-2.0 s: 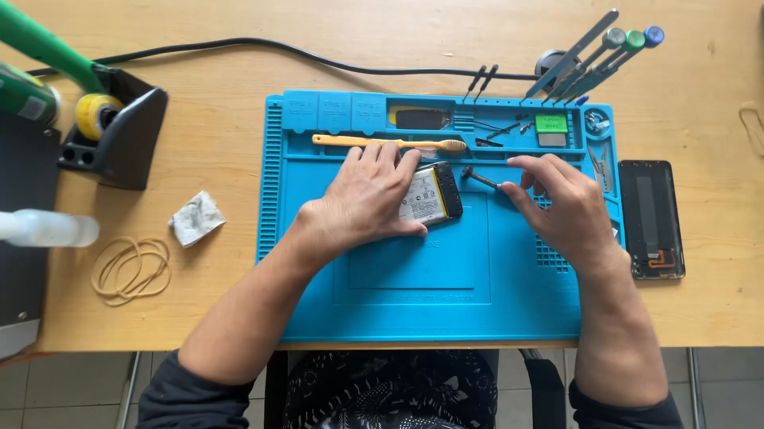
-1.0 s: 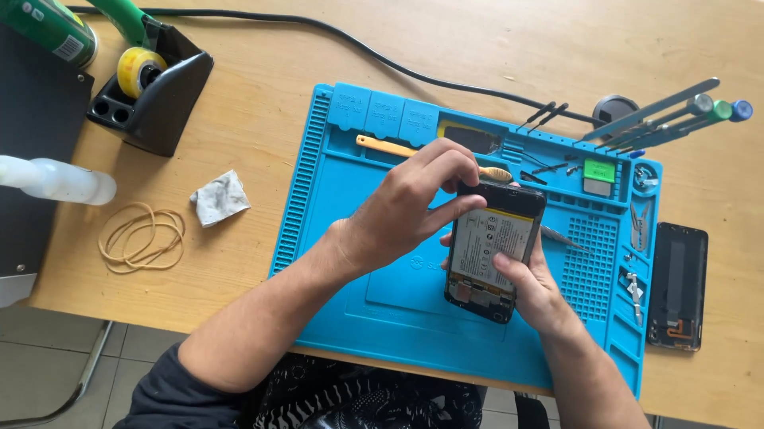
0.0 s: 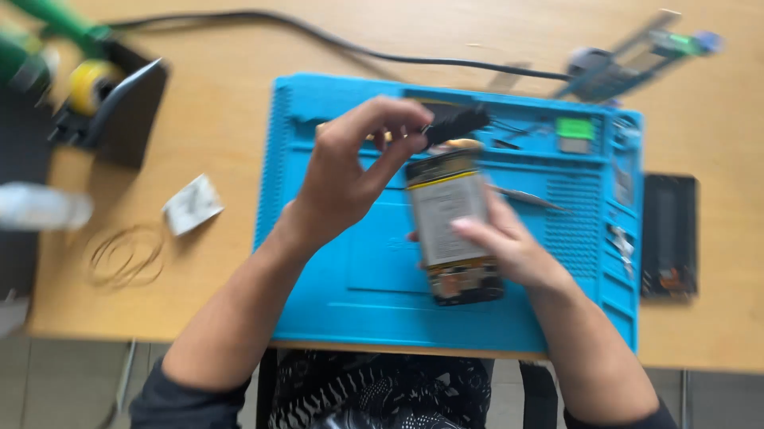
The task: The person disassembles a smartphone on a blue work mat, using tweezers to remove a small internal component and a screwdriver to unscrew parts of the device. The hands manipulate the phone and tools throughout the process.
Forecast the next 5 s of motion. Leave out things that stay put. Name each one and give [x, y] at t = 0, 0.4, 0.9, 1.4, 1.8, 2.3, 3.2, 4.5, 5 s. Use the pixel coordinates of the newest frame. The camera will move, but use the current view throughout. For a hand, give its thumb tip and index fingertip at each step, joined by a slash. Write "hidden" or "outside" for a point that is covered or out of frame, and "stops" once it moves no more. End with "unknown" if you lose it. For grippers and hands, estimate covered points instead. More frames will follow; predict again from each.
opened smartphone with exposed battery: [454, 226] [432, 234] [426, 217] [480, 194] [464, 184] [350, 110] [402, 189] [414, 218] [411, 219]
long metal tweezers: hidden hidden hidden hidden hidden hidden [680, 78] [557, 233] [548, 231]
small black plastic cover piece: [456, 124] [601, 194] [647, 219] stops
small green-gold circuit board: [442, 166] [413, 183] [412, 163] [506, 144] [490, 146] [341, 43] [454, 168] [461, 216] [460, 217]
left hand: [425, 138]/[428, 124] [585, 191]/[611, 178] [692, 195]/[719, 193] [441, 173]/[447, 131] [429, 180]/[444, 143] [320, 91]/[335, 73] [401, 159]/[421, 139] [452, 240]/[411, 195] [450, 239]/[412, 195]
right hand: [456, 222]/[442, 175] [443, 236]/[421, 233] [436, 230]/[424, 194] [480, 203]/[497, 158] [534, 208]/[524, 157] outside outside/[751, 52] [525, 230]/[567, 233] [525, 241]/[563, 230]

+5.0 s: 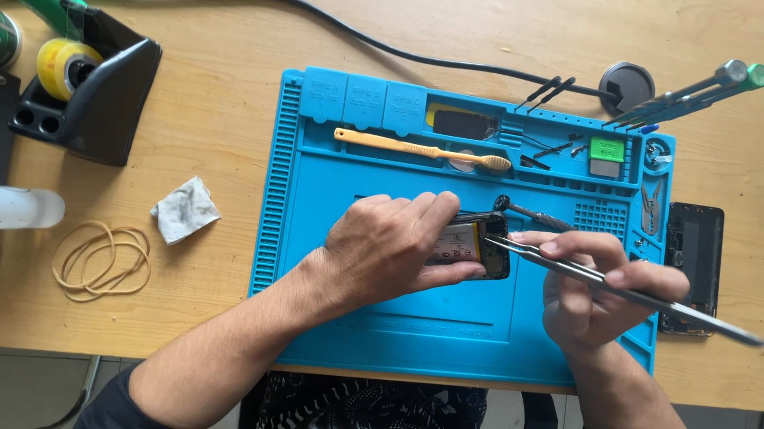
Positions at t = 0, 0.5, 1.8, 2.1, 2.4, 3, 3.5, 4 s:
opened smartphone with exposed battery: [439, 245] [439, 244] [432, 236] [404, 198] [389, 205] [364, 190] [414, 236] [427, 251]
long metal tweezers: [609, 284] [612, 278] [633, 236] [488, 242] [495, 259] [495, 259] [489, 259] [489, 285]
small green-gold circuit board: [495, 249] [495, 247] [487, 233] [453, 187] [432, 179] [401, 160] [467, 241] [480, 254]
left hand: [482, 271]/[444, 219] [481, 271]/[439, 220] [473, 257]/[436, 207] [445, 211]/[406, 161] [424, 208]/[388, 162] [401, 182]/[364, 145] [456, 263]/[421, 210] [468, 278]/[427, 219]
right hand: [576, 288]/[620, 279] [566, 261]/[616, 272] [582, 242]/[603, 212] [492, 262]/[485, 233] outside outside [484, 274]/[520, 260] [522, 214]/[511, 208]

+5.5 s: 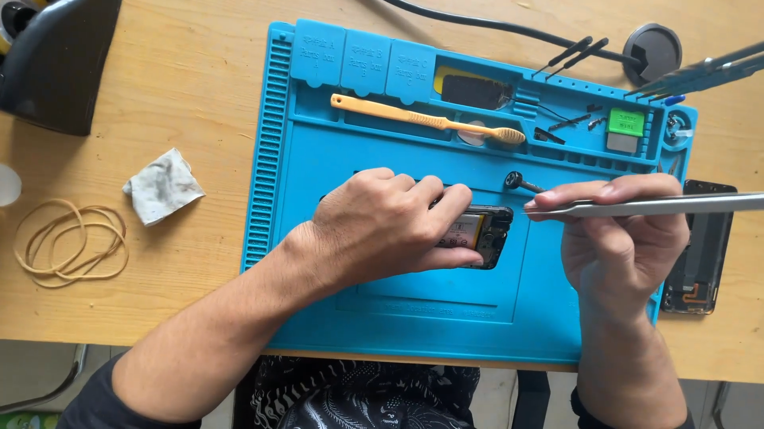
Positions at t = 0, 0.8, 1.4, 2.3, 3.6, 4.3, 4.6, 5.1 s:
long metal tweezers: [651, 207] [639, 246] [639, 268] [646, 253] [643, 250] [642, 230] [642, 241] [623, 292]
right hand: [596, 207]/[605, 197] [569, 240]/[579, 224] [571, 254]/[580, 235] [569, 240]/[579, 225] [565, 235]/[576, 223] [569, 226]/[574, 213] [572, 231]/[582, 219] [555, 260]/[565, 247]

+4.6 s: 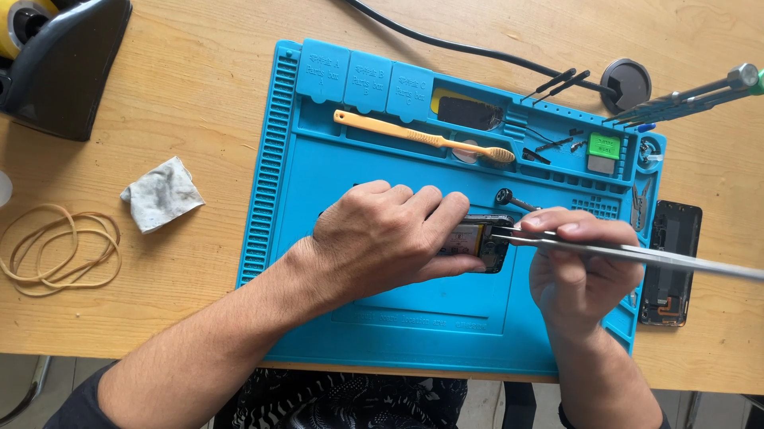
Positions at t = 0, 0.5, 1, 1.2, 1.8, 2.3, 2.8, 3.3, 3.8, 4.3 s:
opened smartphone with exposed battery: [437, 238] [437, 239] [436, 240] [436, 238] [433, 237] [469, 239] [471, 240] [461, 236] [458, 237] [463, 244]
long metal tweezers: [624, 253] [609, 300] [625, 245] [624, 239] [650, 246] [659, 257] [670, 246] [665, 253] [655, 238] [656, 243]
small green-gold circuit board: [495, 245] [494, 246] [494, 246] [494, 245] [498, 239] [523, 203] [525, 205] [517, 215] [512, 217] [520, 239]
left hand: [488, 268]/[437, 217] [489, 266]/[438, 216] [489, 268]/[435, 221] [490, 267]/[436, 220] [484, 261]/[446, 205] [472, 211]/[493, 177] [475, 214]/[483, 189] [467, 224]/[488, 196] [466, 227]/[483, 201] [469, 242]/[496, 219]
right hand: [560, 243]/[570, 233] [546, 270]/[555, 258] [556, 239]/[562, 227] [557, 235]/[562, 225] [597, 233]/[616, 226] [607, 235]/[637, 233] [626, 228]/[657, 220] [614, 233]/[644, 223] [599, 220]/[624, 208] [608, 232]/[611, 220]

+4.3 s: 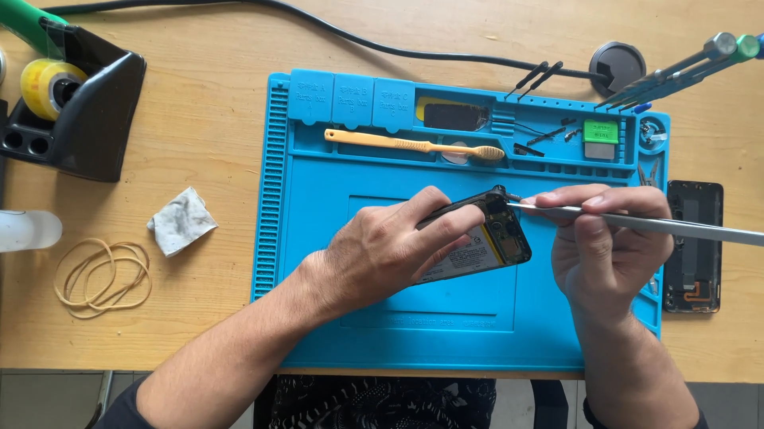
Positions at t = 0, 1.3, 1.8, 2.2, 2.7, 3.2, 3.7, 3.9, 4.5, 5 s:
opened smartphone with exposed battery: [451, 242] [445, 248] [441, 246] [446, 253] [444, 255] [445, 255] [448, 258] [449, 257] [444, 234] [434, 207]
long metal tweezers: [639, 223] [633, 245] [626, 250] [634, 217] [634, 221] [643, 231] [644, 224] [652, 228] [544, 232] [550, 209]
small green-gold circuit board: [506, 232] [507, 241] [504, 239] [514, 247] [511, 248] [511, 247] [508, 247] [508, 245] [497, 209] [503, 220]
left hand: [460, 240]/[477, 214] [465, 242]/[483, 207] [466, 239]/[481, 207] [467, 248]/[486, 249] [467, 244]/[504, 247] [463, 241]/[501, 244] [464, 251]/[502, 241] [462, 242]/[503, 241] [446, 227]/[489, 205] [421, 193]/[417, 126]
right hand: [589, 217]/[593, 204] [609, 239]/[578, 224] [586, 240]/[562, 226] [598, 212]/[567, 213] [600, 216]/[571, 216] [586, 213]/[565, 217] [587, 216]/[559, 215] [609, 216]/[576, 214] [497, 222]/[510, 216] [531, 222]/[540, 225]

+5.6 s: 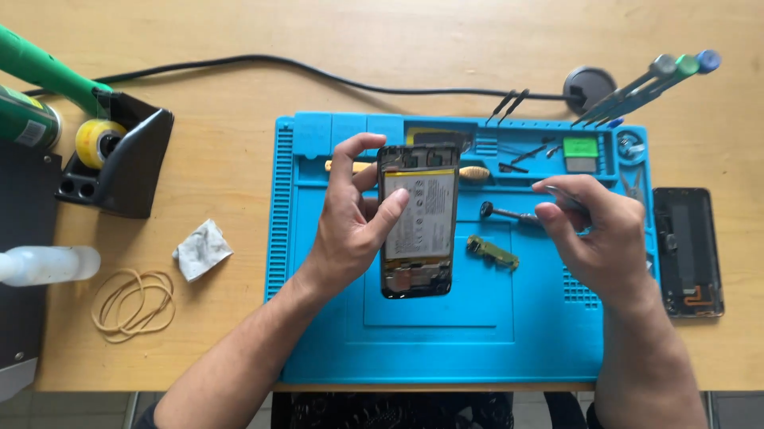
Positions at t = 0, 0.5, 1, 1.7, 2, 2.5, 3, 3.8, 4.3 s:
opened smartphone with exposed battery: [418, 222] [385, 208] [351, 300] [393, 293] [423, 236] [426, 241] [409, 252] stops
precision screwdriver with black cap: [525, 217] [525, 217] [527, 220] [515, 190] [600, 175] [632, 193] [543, 212] [498, 208] [496, 209]
long metal tweezers: [569, 203] [521, 159] stops
left hand: [405, 191]/[386, 152] [361, 198]/[344, 165] [301, 326]/[275, 281] [367, 338]/[345, 262] [399, 274]/[376, 205] [437, 281]/[442, 211] [412, 208]/[402, 161] [393, 179]/[382, 143] [368, 158]/[356, 127]
right hand: [541, 207]/[540, 191] [544, 172]/[534, 161] [535, 224]/[533, 209] [509, 214]/[513, 186] [569, 169]/[573, 158] [589, 174]/[751, 164] [511, 210]/[593, 192] [483, 206]/[530, 187] [478, 206]/[526, 190]

